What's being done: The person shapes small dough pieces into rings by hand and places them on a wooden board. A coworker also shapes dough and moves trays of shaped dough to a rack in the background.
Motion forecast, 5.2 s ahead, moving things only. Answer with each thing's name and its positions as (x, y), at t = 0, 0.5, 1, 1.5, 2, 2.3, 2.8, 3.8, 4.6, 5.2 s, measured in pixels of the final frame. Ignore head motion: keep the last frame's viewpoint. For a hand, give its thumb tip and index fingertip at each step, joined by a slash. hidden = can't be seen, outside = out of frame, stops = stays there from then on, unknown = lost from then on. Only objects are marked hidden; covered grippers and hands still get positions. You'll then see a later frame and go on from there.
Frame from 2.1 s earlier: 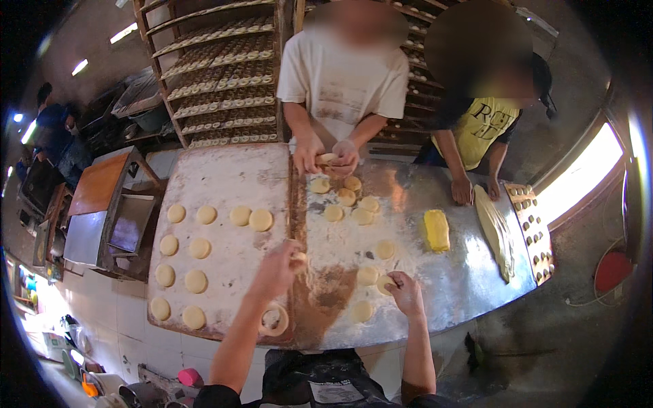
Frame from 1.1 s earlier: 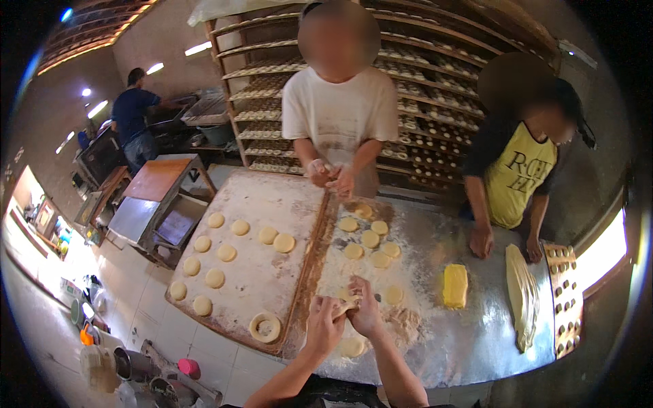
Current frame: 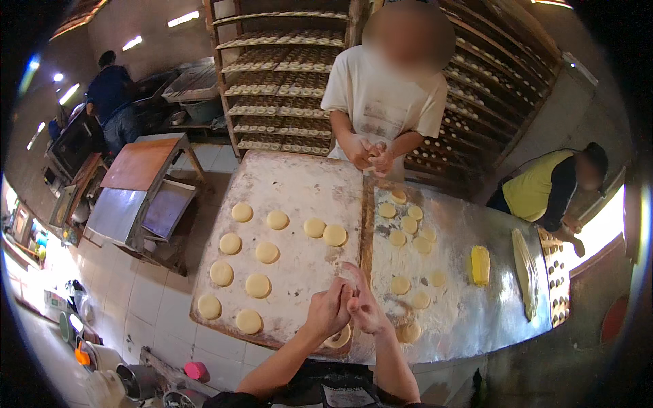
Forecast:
dough piece shaped into a ring: (408, 333) (408, 333) (408, 333) (408, 333) (410, 331) (415, 326) (419, 316) (351, 334) (300, 315) (288, 326)
left hand: (347, 286)/(347, 285) (353, 281)/(350, 268) (345, 261)/(337, 259) (322, 289)/(318, 258) (370, 305)/(361, 285) (410, 333)/(401, 326) (402, 312)/(403, 303) (347, 327)/(346, 325) (301, 305)/(298, 301) (282, 323)/(265, 299)
right hand: (370, 302)/(349, 275) (365, 288)/(359, 261) (370, 262)/(363, 255) (342, 287)/(363, 257) (406, 333)/(416, 327) (414, 334)/(422, 316) (416, 322)/(412, 301) (355, 338)/(350, 314) (304, 306)/(296, 291) (292, 319)/(300, 291)

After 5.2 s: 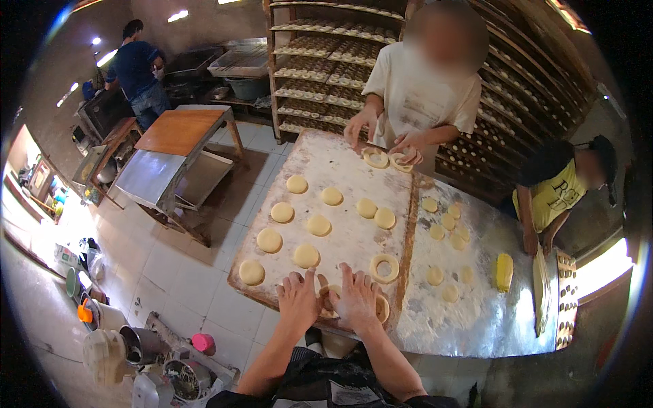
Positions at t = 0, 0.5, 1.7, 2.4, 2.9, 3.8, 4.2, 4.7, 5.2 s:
round dough disc: (293, 293) (293, 294) hidden (437, 311) stops
dough piece shaped into a ring: (305, 255) (298, 258) (466, 297) (413, 285) (389, 277) (351, 265) stops
round dough disc: (268, 240) (268, 240) (268, 240) (268, 240) (268, 240) (268, 240) (268, 240) (275, 241) (428, 296)
dough piece shaped into a ring: (318, 224) (318, 224) (318, 224) (318, 224) (318, 224) (318, 224) (318, 224) (304, 236) (466, 309)
left hand: (321, 297)/(310, 271) (297, 294)/(290, 287) (458, 304)/(458, 289) (408, 284)/(402, 272) (374, 259)/(373, 261) (355, 234)/(343, 215) (343, 267)/(332, 238) (272, 246)/(268, 240) (422, 298)/(425, 287)
right hand: (332, 295)/(345, 268) (285, 269)/(289, 256) (459, 287)/(474, 270) (426, 284)/(414, 263) (411, 264)/(385, 246) (363, 235)/(378, 230) (350, 261)/(362, 232) (301, 247)/(308, 232) (463, 309)/(471, 301)

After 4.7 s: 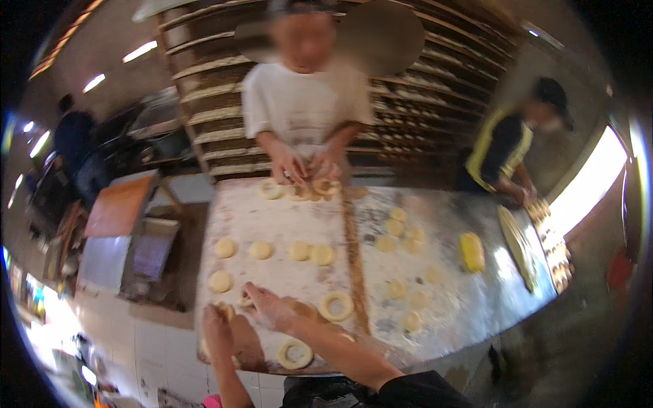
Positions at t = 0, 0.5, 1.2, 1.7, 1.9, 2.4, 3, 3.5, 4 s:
round dough disc: (223, 311) (394, 313) hidden hidden hidden (388, 309) stops
dough piece shaped into a ring: (248, 299) (444, 303) (428, 295) (412, 297) (402, 308) (327, 325) (272, 324) (259, 313) (257, 315)
left hand: (225, 315)/(218, 310) (389, 315)/(390, 303) (425, 305)/(420, 292) (401, 302)/(394, 290) (397, 308)/(389, 302) (327, 316)/(325, 314) (253, 307)/(253, 306) (256, 312)/(232, 294) (223, 343)/(205, 337)
right hand: (250, 308)/(252, 291) (440, 305)/(446, 294) (415, 288)/(435, 262) (414, 305)/(399, 284) (423, 291)/(389, 286) (355, 315)/(330, 287) (289, 287)/(273, 277) (267, 306)/(269, 271) (235, 283)/(239, 267)

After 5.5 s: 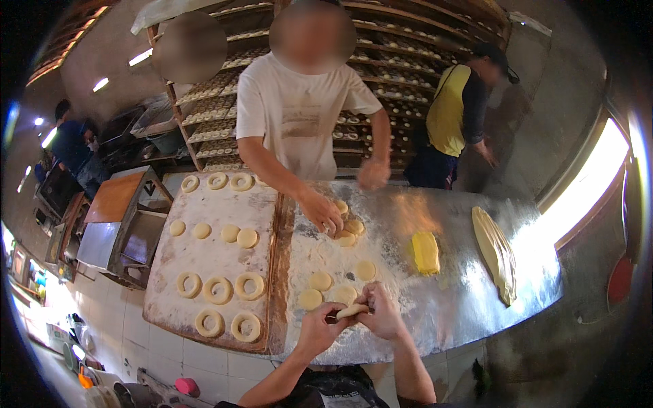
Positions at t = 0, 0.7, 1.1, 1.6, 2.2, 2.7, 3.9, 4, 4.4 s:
dough piece shaped into a ring: (351, 310) (259, 308) (211, 306) (166, 285) (163, 279) stops
left hand: (351, 317)/(345, 308) (260, 302)/(262, 296) (213, 294)/(215, 294) (170, 278)/(172, 278) (156, 254)/(150, 251) (180, 280)/(164, 257) (193, 280)/(179, 258) (204, 287)/(191, 264) (221, 283)/(211, 256)
right hand: (349, 311)/(359, 291) (276, 303)/(267, 283) (223, 298)/(216, 275) (177, 257)/(173, 254) (161, 249)/(174, 242) (189, 276)/(186, 245) (228, 277)/(231, 250) (255, 285)/(263, 260) (235, 289)/(230, 256)

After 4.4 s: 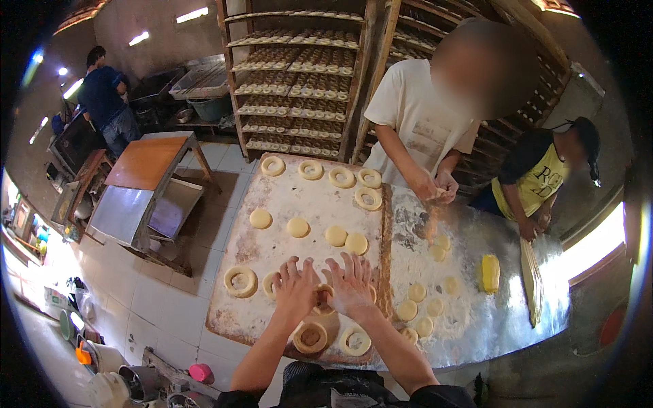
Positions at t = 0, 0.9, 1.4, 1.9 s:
left hand: (314, 289)/(308, 259) (390, 337)/(388, 329) (407, 345)/(397, 339) (404, 340)/(406, 325)
right hand: (329, 296)/(332, 261) (420, 337)/(421, 331) (413, 344)/(417, 331) (417, 343)/(411, 322)

